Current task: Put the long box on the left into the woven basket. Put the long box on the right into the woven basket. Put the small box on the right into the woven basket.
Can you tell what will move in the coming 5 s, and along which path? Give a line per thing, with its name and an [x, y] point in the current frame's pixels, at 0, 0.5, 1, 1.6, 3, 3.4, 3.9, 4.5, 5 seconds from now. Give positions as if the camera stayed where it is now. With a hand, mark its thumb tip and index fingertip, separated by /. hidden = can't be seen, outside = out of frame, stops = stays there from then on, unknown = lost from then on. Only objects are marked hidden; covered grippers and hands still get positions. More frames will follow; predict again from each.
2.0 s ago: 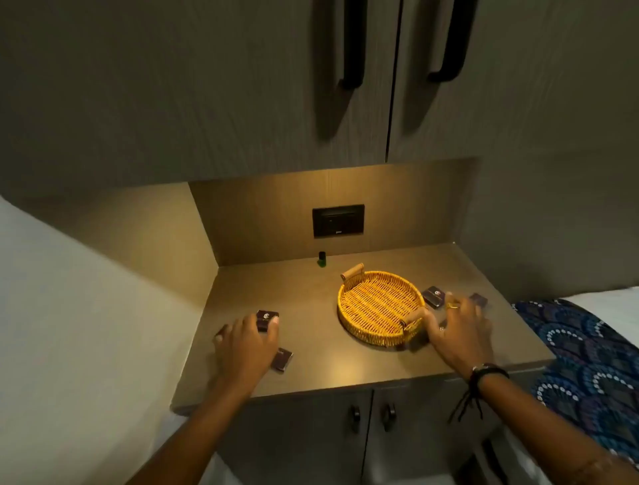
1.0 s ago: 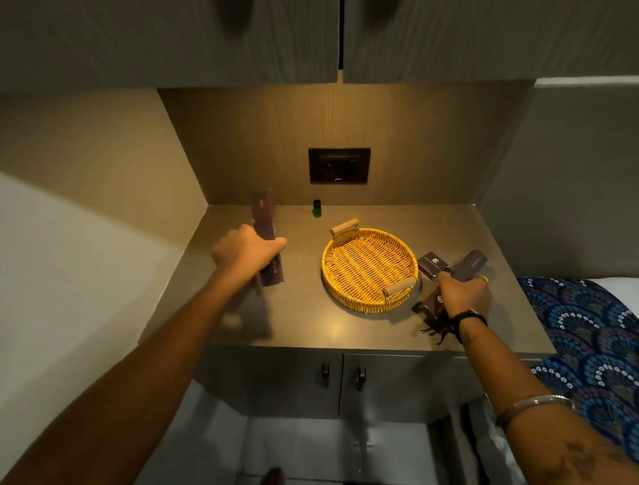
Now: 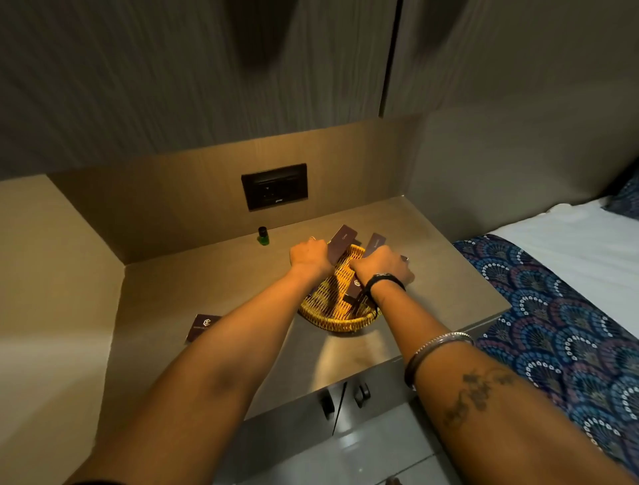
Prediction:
long brown box: [363, 270] [366, 276] [365, 281] [361, 286] [367, 285] stops
small brown box: hidden hidden hidden hidden [401, 264] [414, 236] [351, 248] [351, 260] [355, 266]
small brown box: [204, 328] [204, 328] [204, 328] [204, 328] [209, 329] [207, 324] [208, 323] [253, 294] [290, 284]
left hand: [331, 263]/[320, 255] [331, 261]/[320, 254] [330, 264]/[317, 253] [330, 266]/[319, 256] [193, 315]/[183, 325] [230, 315]/[193, 321] [229, 327]/[200, 323] [267, 298]/[231, 270] [306, 289]/[271, 255]
right hand: [355, 258]/[371, 261] [354, 260]/[368, 264] [373, 273]/[358, 261] [368, 280]/[363, 272] [412, 266]/[389, 253] [428, 249]/[413, 226] [367, 253]/[346, 241] [368, 260]/[349, 252] [367, 264]/[352, 251]

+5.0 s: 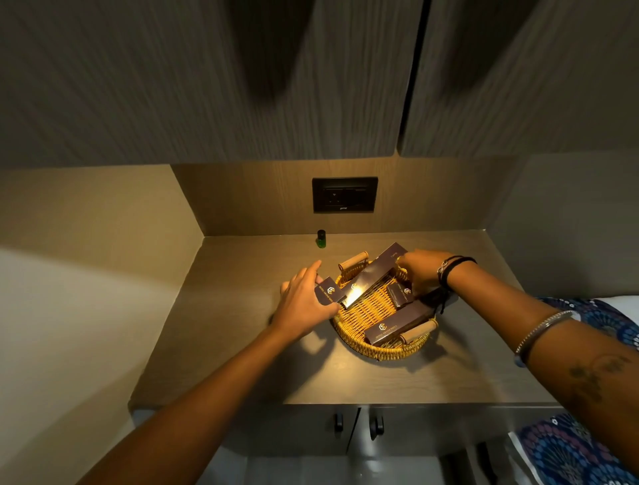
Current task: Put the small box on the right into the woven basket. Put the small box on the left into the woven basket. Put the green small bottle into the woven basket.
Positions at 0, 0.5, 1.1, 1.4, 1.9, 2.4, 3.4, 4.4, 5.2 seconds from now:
small brown box: [329, 292] [361, 294] [374, 303] stops
small green bottle: [321, 238] [321, 238] [321, 238] [321, 238] [321, 238] [321, 238] [332, 225] [418, 283] [402, 280]
left hand: [342, 301]/[318, 258] [374, 300]/[348, 253] [335, 279]/[316, 253] [334, 280]/[318, 255] [328, 282]/[313, 259] [324, 270]/[316, 253] [335, 225]/[330, 226] [419, 291]/[416, 276] [342, 269]/[337, 275]
right hand: [415, 293]/[403, 275] [370, 287]/[376, 288] [385, 293]/[389, 295] [398, 276]/[398, 278] [394, 293]/[400, 286] [386, 295]/[395, 285] [401, 261]/[405, 270] [432, 298]/[439, 311] [408, 310]/[415, 314]

